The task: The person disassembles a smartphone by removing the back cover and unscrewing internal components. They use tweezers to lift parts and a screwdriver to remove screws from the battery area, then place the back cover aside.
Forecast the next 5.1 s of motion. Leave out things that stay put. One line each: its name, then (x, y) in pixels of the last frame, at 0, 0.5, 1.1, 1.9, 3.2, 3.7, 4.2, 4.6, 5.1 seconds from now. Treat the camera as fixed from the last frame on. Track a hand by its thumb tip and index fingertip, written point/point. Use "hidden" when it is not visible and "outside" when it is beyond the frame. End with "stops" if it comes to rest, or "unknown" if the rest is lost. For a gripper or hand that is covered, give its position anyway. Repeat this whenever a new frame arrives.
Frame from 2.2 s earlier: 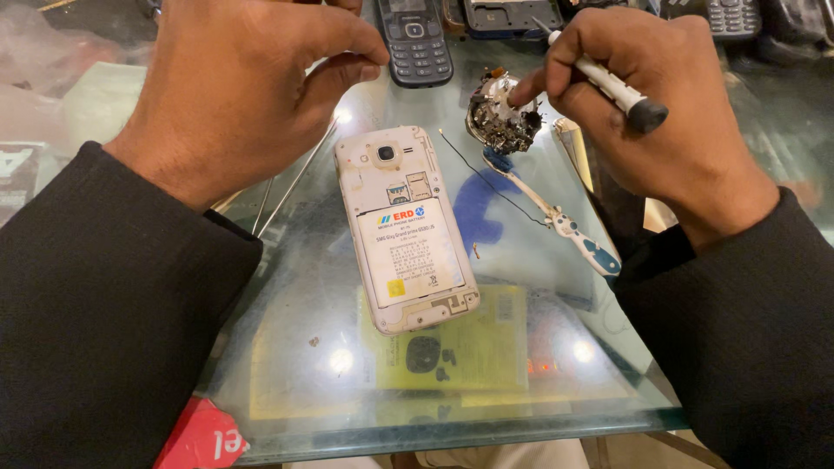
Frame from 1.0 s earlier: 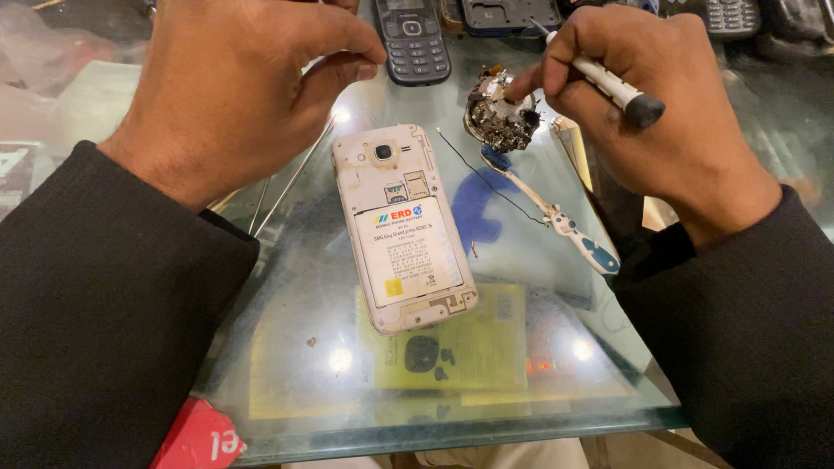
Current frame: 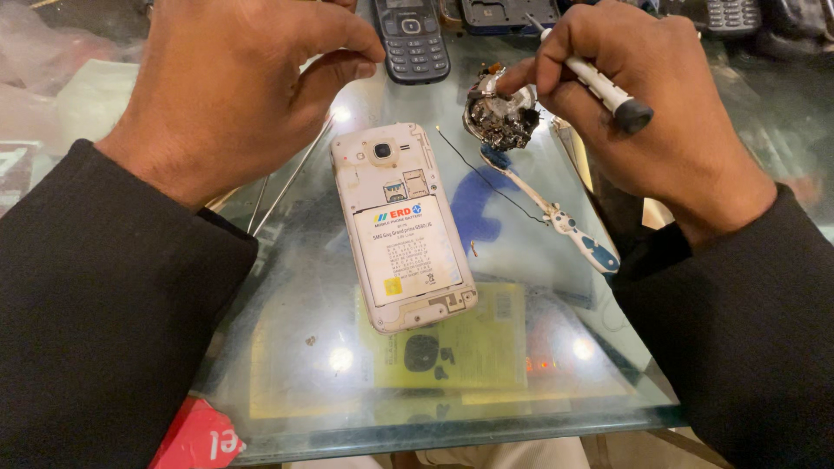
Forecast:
white precision screwdriver with black cap: (593, 78) (590, 78) (599, 70) (591, 83) (608, 66) (605, 76) (590, 81) (607, 63) (587, 85)
left hand: (349, 60)/(354, 59) (350, 62)/(354, 61) (351, 61)/(353, 59) (353, 64)/(354, 61) (354, 66)/(356, 62) (353, 66)/(358, 62) (349, 69)/(356, 64) (364, 70)/(365, 66) (453, 147)/(437, 126)
right hand: (548, 77)/(557, 86) (546, 79)/(555, 85) (571, 65)/(568, 80) (539, 85)/(550, 92) (562, 60)/(561, 80) (557, 67)/(560, 83) (546, 79)/(556, 91) (556, 56)/(562, 66) (483, 126)/(534, 103)

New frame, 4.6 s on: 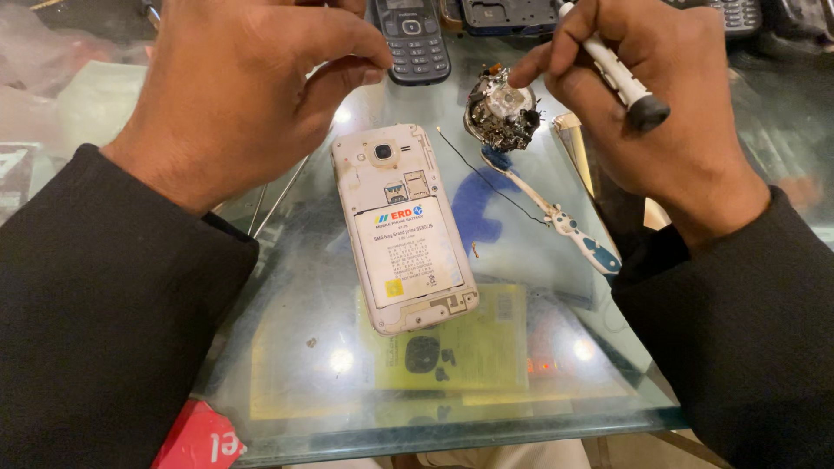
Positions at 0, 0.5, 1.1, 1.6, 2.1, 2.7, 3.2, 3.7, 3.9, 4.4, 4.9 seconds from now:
white precision screwdriver with black cap: (609, 64) (589, 86) (645, 48) (647, 51) (599, 77) (498, 140) (474, 174) (458, 209) (452, 189) (448, 186) (450, 195)
white smartphone with exposed battery: (404, 228) (404, 228) (404, 228) (404, 228) (405, 226) (404, 197) stops
left hand: (365, 71)/(365, 67) (454, 149)/(438, 127) (390, 91)/(393, 75) (385, 91)/(384, 72) (398, 235)/(425, 135) (395, 214)/(403, 107) (387, 242)/(405, 102) stops
right hand: (557, 57)/(563, 67) (484, 127)/(536, 104) (552, 64)/(598, 49) (563, 44)/(600, 53) (573, 74)/(516, 99) (451, 211)/(454, 156) (449, 243)/(481, 86) (441, 269)/(462, 120) (445, 266)/(473, 108) (444, 273)/(441, 104) (428, 277)/(441, 96)

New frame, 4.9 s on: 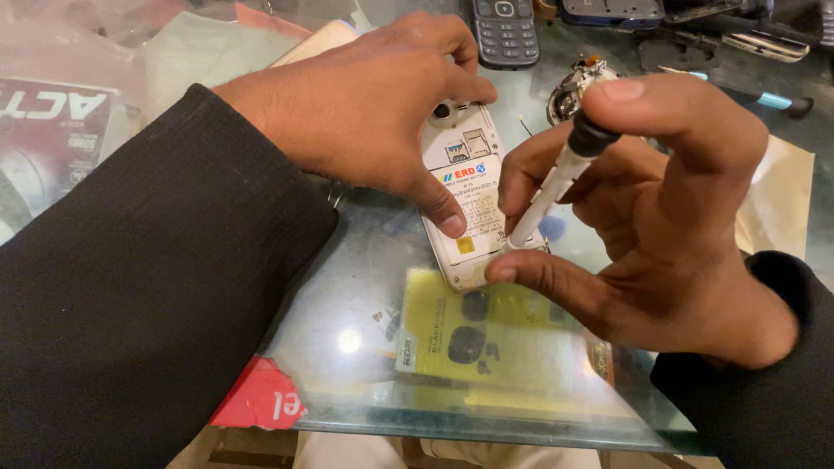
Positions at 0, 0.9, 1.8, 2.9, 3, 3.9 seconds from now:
white precision screwdriver with black cap: (553, 190) (544, 189) (558, 187) (545, 174) (549, 182) (541, 178)
left hand: (447, 232)/(486, 91) (444, 232)/(483, 92) (444, 231)/(483, 94) (433, 220)/(475, 87) stops
right hand: (502, 271)/(584, 85) (509, 265)/(569, 99) (514, 275)/(603, 106) (511, 256)/(604, 71) (507, 266)/(602, 81) (505, 251)/(600, 35)

